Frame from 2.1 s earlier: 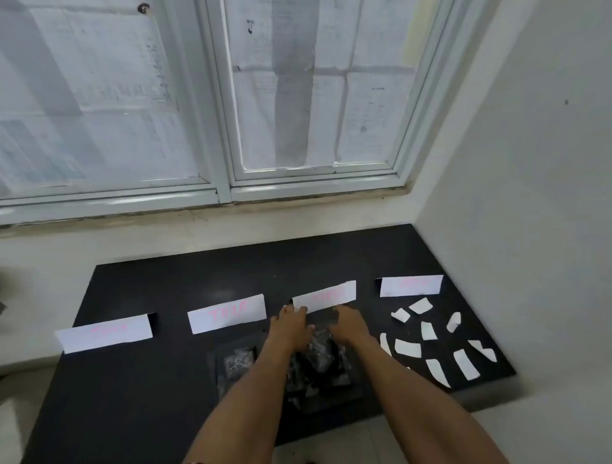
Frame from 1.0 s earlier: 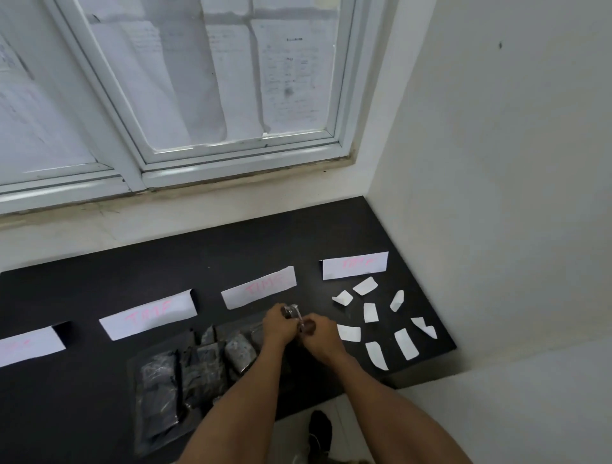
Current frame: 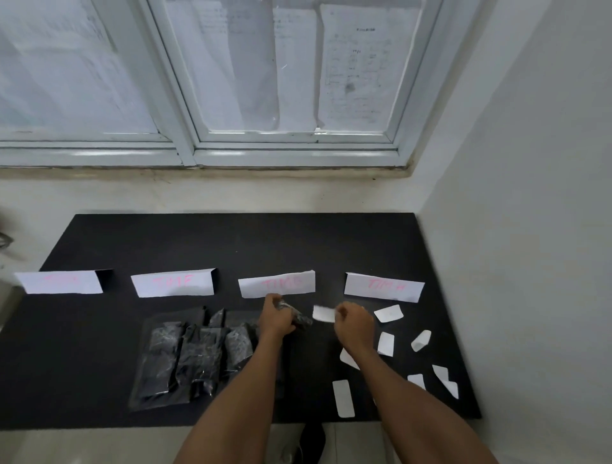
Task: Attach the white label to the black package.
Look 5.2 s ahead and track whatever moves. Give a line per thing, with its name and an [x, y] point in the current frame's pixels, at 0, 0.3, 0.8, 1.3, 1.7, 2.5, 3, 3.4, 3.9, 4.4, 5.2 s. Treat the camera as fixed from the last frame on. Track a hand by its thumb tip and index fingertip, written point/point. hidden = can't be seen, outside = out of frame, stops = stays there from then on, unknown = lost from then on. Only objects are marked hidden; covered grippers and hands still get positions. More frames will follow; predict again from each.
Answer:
slim black package: [295, 315] [297, 297] [283, 294] [278, 291] [279, 284] [286, 271] [285, 275] [279, 270] [275, 272] [258, 283] [226, 284]
white label: [324, 314] [310, 296] [282, 288] [274, 285] [273, 277] [276, 270] [281, 276] [274, 271] [271, 273] [253, 281] [223, 282]
left hand: [288, 315]/[286, 300] [292, 297]/[293, 287] [264, 277]/[272, 286] [255, 300]/[266, 282] [252, 290]/[263, 276] [252, 280]/[265, 264] [260, 283]/[269, 274] [253, 280]/[262, 266] [248, 276]/[257, 269] [230, 281]/[238, 272] [200, 282]/[199, 278]
right hand: [340, 313]/[336, 315] [327, 298]/[325, 295] [297, 289]/[294, 286] [287, 291]/[286, 285] [281, 281]/[302, 265] [279, 282]/[285, 269] [275, 286]/[279, 275] [278, 279]/[280, 269] [276, 281]/[277, 272] [255, 294]/[254, 290] [215, 305]/[219, 297]

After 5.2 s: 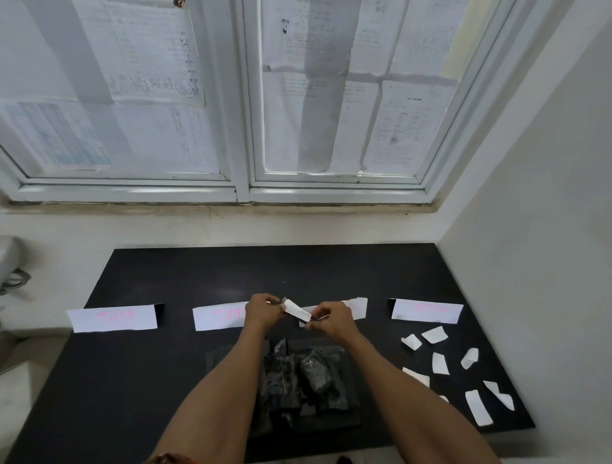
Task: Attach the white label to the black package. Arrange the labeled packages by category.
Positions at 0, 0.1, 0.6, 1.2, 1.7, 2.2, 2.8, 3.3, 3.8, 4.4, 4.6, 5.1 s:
slim black package: [296, 312] [286, 313] [200, 370] [193, 393] stops
flat rectangular black package: [236, 380] [236, 380] [236, 380] [236, 380] [232, 372] [237, 344] [374, 342] [389, 363] [388, 330] [372, 321] stops
white label: [296, 310] [286, 311] [200, 369] [194, 385] [190, 390] stops
white label: [417, 377] [417, 377] [417, 377] [417, 377] [417, 377] [417, 377] [419, 377] [422, 377] [402, 319] [378, 314] stops
left hand: [284, 310]/[281, 306] [273, 311]/[271, 306] [192, 356]/[193, 352] [184, 379]/[188, 371] [222, 370]/[223, 379] [233, 344]/[235, 343] [376, 338]/[371, 334] [390, 357]/[387, 352] [388, 331]/[389, 321] [388, 303]/[370, 305] [381, 306]/[368, 306] [370, 308]/[363, 311]
right hand: [306, 330]/[311, 323] [294, 332]/[299, 324] [197, 391]/[200, 385] [190, 414]/[182, 415] [223, 379]/[239, 366] [244, 357]/[242, 336] [420, 360]/[416, 353] [434, 378]/[433, 371] [413, 324]/[417, 321] [386, 320]/[396, 314] [382, 321]/[394, 314] [383, 322]/[400, 314]

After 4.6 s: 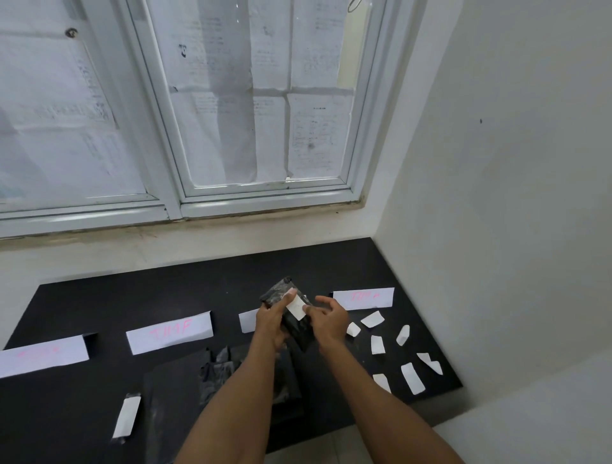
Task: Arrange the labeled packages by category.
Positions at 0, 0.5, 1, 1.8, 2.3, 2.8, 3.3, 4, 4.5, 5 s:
flat rectangular black package: [292, 313] [293, 311] [293, 305] [289, 304] [223, 319] [93, 410] [124, 401] [136, 399] stops
squarish black wrapped package: [216, 382] [216, 382] [216, 382] [216, 382] [216, 382] [216, 382] [216, 382] [216, 382] [216, 383] [222, 333]
white label: [296, 305] [298, 304] [295, 300] [286, 297] [221, 309] [101, 397] [134, 391] stops
left hand: [298, 293]/[291, 298] [290, 298]/[288, 303] [288, 291]/[288, 298] [274, 305]/[281, 298] [205, 315]/[209, 311] [68, 423]/[76, 402] [103, 409]/[114, 392] [132, 375]/[127, 363] [213, 391]/[207, 392] [218, 333]/[216, 336]
right hand: [302, 308]/[313, 300] [301, 308]/[317, 298] [305, 309]/[306, 302] [299, 310]/[303, 296] [246, 319]/[244, 315] [90, 426]/[91, 411] [122, 418]/[121, 409] [186, 392]/[184, 393] [215, 395]/[223, 397] [247, 347]/[244, 347]

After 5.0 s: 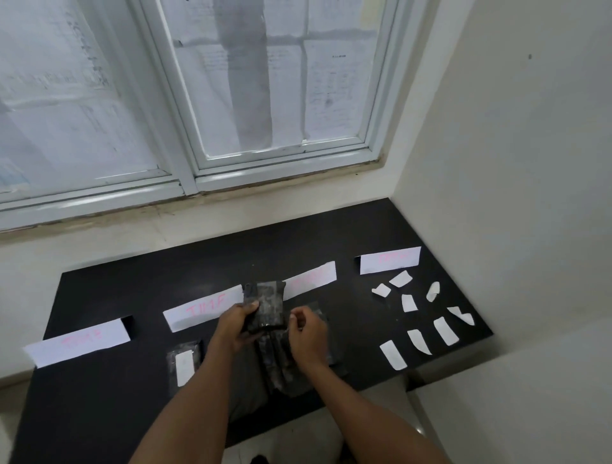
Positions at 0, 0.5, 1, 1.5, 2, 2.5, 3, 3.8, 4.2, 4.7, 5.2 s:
squarish black wrapped package: [264, 305] [349, 299] [350, 303] [344, 278] [330, 277] [316, 271] [325, 269] [312, 275] [286, 281] [211, 349] [179, 375]
white label: [381, 290] [381, 290] [382, 282] [350, 272] [334, 268] [315, 265] [324, 264] [314, 271] [286, 275] [211, 343] [179, 370]
left hand: [262, 306]/[259, 309] [352, 298]/[347, 301] [352, 303]/[350, 302] [342, 280]/[332, 261] [327, 280]/[321, 257] [319, 256]/[303, 256] [316, 256]/[311, 251] [310, 260]/[304, 259] [270, 275]/[269, 271] [191, 365]/[197, 363] [165, 390]/[173, 389]
right hand: [293, 317]/[290, 317] [388, 298]/[389, 296] [386, 283]/[384, 284] [361, 286]/[355, 277] [342, 293]/[337, 280] [321, 312]/[323, 280] [333, 265]/[327, 253] [323, 283]/[313, 257] [298, 285]/[308, 261] [221, 357]/[220, 352] [182, 394]/[177, 379]

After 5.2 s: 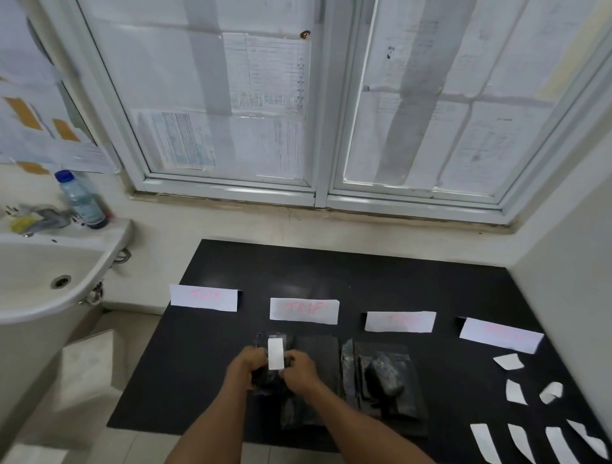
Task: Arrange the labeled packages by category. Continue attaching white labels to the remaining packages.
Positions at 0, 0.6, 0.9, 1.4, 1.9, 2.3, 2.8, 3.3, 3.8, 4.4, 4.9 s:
small black boxy package: [385, 376] [385, 376] [385, 376] [385, 376] [382, 370] [412, 356] [493, 353] [497, 344] [483, 334] [440, 313] [375, 302]
white label: [515, 392] [515, 392] [515, 392] [515, 392] [515, 392] [515, 392] [515, 392] [515, 392] [511, 347] [445, 309] [378, 295]
left hand: [270, 365]/[273, 367] [275, 358]/[276, 357] [270, 354]/[268, 358] [281, 347]/[264, 339] [321, 343]/[307, 325] [409, 345]/[390, 335] [512, 352]/[500, 351] [520, 338]/[506, 339] [502, 327]/[488, 327] [458, 302]/[439, 305] [378, 288]/[373, 295]
right hand: [280, 375]/[277, 361] [286, 373]/[287, 359] [281, 375]/[283, 359] [325, 381]/[332, 366] [383, 387]/[394, 359] [413, 370]/[432, 352] [506, 385]/[522, 366] [535, 395]/[533, 396] [529, 352]/[535, 350] [456, 314]/[467, 304] [378, 305]/[394, 284]

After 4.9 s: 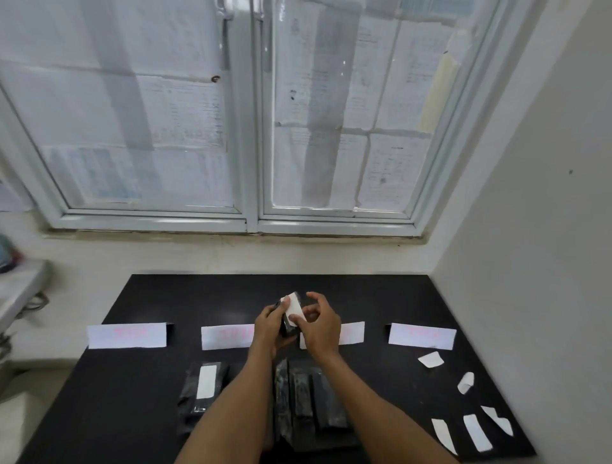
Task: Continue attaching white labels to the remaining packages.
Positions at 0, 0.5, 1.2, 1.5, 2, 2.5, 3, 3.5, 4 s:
small black boxy package: [291, 315] [240, 317] [244, 313] [232, 339] [180, 363] [167, 392] [164, 395] [159, 398] [159, 398]
white label: [294, 308] [244, 309] [246, 306] [238, 334] [183, 355] [171, 389] [167, 391] [162, 393] [162, 393]
left hand: [290, 301]/[289, 309] [239, 299]/[247, 309] [231, 302]/[249, 309] [234, 320]/[240, 334] [184, 360]/[179, 363] [165, 396]/[165, 399] [171, 382]/[166, 394] [218, 361]/[220, 354] [221, 374]/[226, 364]
right hand: [290, 316]/[304, 295] [252, 318]/[251, 307] [254, 315]/[261, 300] [243, 344]/[249, 333] [197, 384]/[200, 375] [219, 380]/[221, 374] [249, 393]/[250, 386] [259, 400]/[269, 397] [235, 405]/[252, 397]

